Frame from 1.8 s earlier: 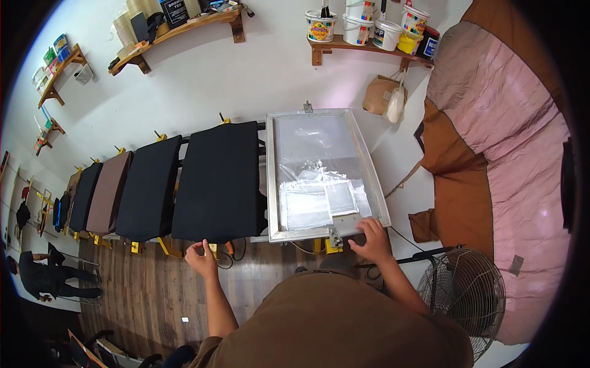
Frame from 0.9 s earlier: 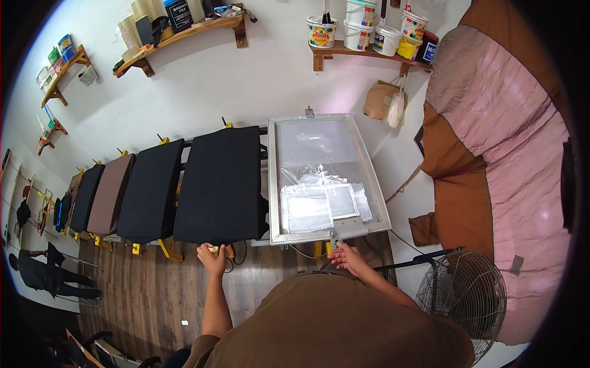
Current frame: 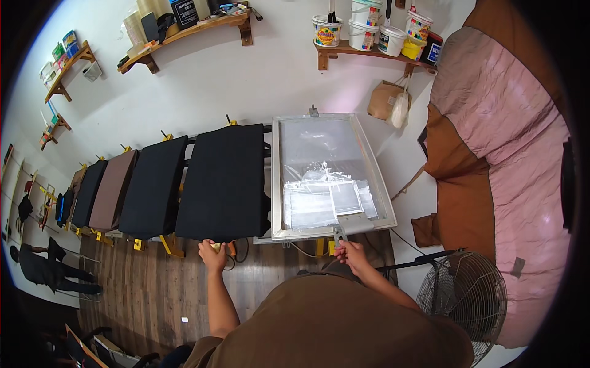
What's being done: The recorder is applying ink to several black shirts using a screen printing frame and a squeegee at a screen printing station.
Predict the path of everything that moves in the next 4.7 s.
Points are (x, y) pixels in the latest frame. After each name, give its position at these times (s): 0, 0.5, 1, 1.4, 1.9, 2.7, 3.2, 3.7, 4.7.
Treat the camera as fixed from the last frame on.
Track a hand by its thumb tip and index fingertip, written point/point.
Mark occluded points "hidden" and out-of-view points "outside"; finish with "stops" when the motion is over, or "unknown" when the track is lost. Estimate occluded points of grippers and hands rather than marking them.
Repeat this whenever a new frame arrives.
left hand: (223, 244)/(212, 243) (223, 244)/(213, 243) (223, 245)/(214, 244) (222, 245)/(214, 244) (222, 244)/(214, 244) (216, 241)/(212, 244) (218, 242)/(214, 245) (208, 235)/(213, 246) (262, 245)/(261, 243)

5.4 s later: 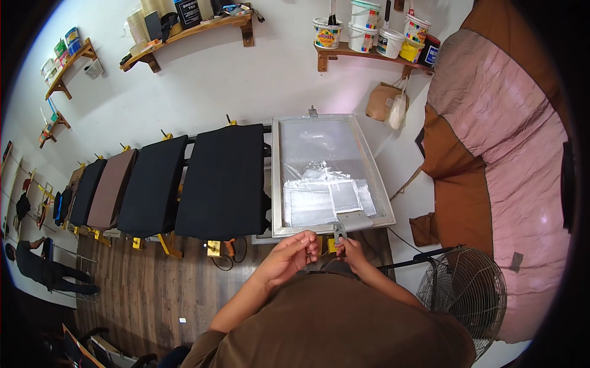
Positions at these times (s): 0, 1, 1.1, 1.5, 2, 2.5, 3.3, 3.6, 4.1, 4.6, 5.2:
left hand: (307, 238)/(310, 243) (310, 235)/(313, 246) (314, 237)/(312, 252) (321, 243)/(318, 258) (312, 241)/(317, 243) (304, 232)/(316, 224) (302, 230)/(334, 230) (302, 232)/(310, 239) (274, 219)/(281, 242) (280, 218)/(285, 234) (238, 233)/(246, 244)

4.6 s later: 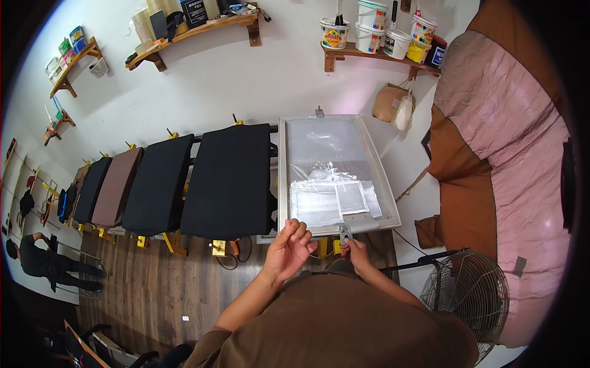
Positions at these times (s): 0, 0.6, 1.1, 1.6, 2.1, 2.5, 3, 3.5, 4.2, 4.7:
metal-handled squeegee: (360, 222) (360, 222) (360, 222) (360, 222) (363, 215) (356, 209) (354, 208) (356, 210) (352, 209) (349, 210)
left hand: (286, 219)/(291, 235) (243, 233)/(252, 244) (248, 291)/(248, 296) (276, 296)/(271, 305) (313, 255)/(302, 260) (350, 223)/(353, 197) (343, 218)/(343, 204) (348, 219)/(345, 217) (342, 220)/(338, 220) (340, 222)/(336, 222)
right hand: (347, 238)/(342, 247) (346, 239)/(341, 248) (344, 240)/(338, 251) (366, 246)/(378, 237) (360, 226)/(355, 218) (353, 223)/(352, 220) (352, 221)/(352, 219) (356, 219)/(358, 217) (351, 219)/(351, 218) (348, 221)/(348, 219)

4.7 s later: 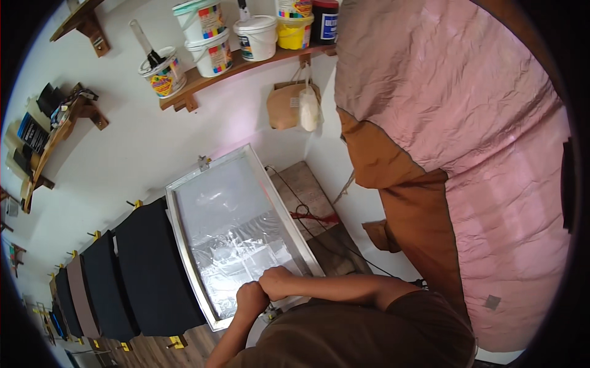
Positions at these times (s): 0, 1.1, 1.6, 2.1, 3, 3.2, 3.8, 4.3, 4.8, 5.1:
metal-handled squeegee: (264, 291) (266, 289) (274, 292) (258, 257) (272, 282) (272, 286) (263, 266) (265, 271) (261, 265) (271, 285)
left hand: (264, 293)/(261, 295) (265, 289)/(263, 291) (270, 292)/(269, 293) (252, 263)/(252, 258) (267, 283)/(266, 283) (266, 287)/(266, 286) (257, 266)/(257, 266) (259, 276)/(259, 274) (255, 266)/(255, 266) (266, 286)/(265, 286)
right hand: (272, 292)/(272, 287) (275, 289)/(276, 284) (280, 290)/(282, 287) (268, 259)/(267, 254) (280, 278)/(280, 274) (282, 283)/(282, 279) (270, 262)/(269, 258) (276, 271)/(275, 268) (269, 264)/(270, 259) (281, 283)/(281, 278)

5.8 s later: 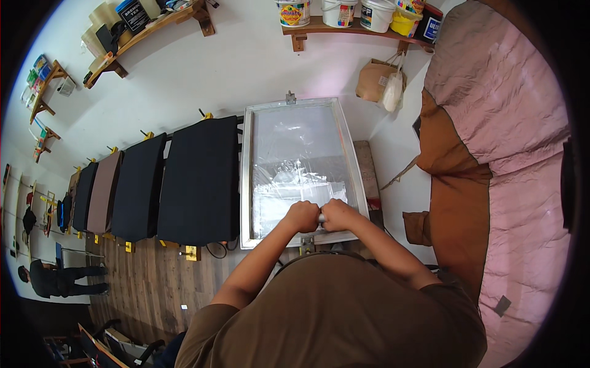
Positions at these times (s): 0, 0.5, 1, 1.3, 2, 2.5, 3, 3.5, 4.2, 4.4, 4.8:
metal-handled squeegee: (321, 218) (316, 193) (321, 221) (317, 195) (322, 223) (318, 191) (322, 225) (318, 192) (322, 225) (320, 209) (319, 203)
left hand: (312, 221)/(311, 220) (308, 197)/(308, 195) (312, 221)/(311, 220) (309, 197)/(309, 196) (314, 225)/(312, 225) (309, 195)/(308, 192) (314, 225)/(311, 226) (310, 195)/(309, 193) (314, 227)/(312, 227) (311, 215)/(311, 213) (311, 204)/(311, 203)
right hand: (328, 224)/(329, 220) (323, 197)/(324, 194) (328, 224)/(327, 219) (323, 198)/(324, 194) (329, 228)/(330, 224) (323, 194)/(324, 191) (328, 225)/(327, 220) (323, 196)/(324, 192) (328, 230)/(329, 225) (327, 215)/(328, 211) (324, 204)/(324, 200)

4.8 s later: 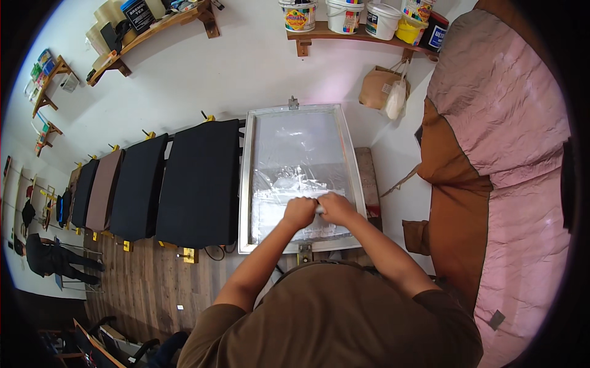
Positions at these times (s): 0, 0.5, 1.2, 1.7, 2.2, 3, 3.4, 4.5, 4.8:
metal-handled squeegee: (319, 210) (323, 219) (322, 222) (321, 212) (323, 232) (319, 206) (322, 238) (322, 245) (320, 243)
left hand: (310, 210)/(311, 209) (313, 222)/(311, 220) (314, 222)/(312, 222) (311, 216)/(311, 214) (314, 231)/(313, 231) (311, 209)/(310, 207) (315, 236)/(313, 235) (319, 252)/(317, 236) (314, 256)/(316, 234)
right hand: (324, 210)/(324, 207) (328, 224)/(330, 220) (328, 225)/(329, 220) (327, 220)/(329, 216) (327, 232)/(328, 226) (323, 210)/(325, 205) (327, 238)/(327, 232) (327, 249)/(324, 234) (326, 250)/(325, 233)

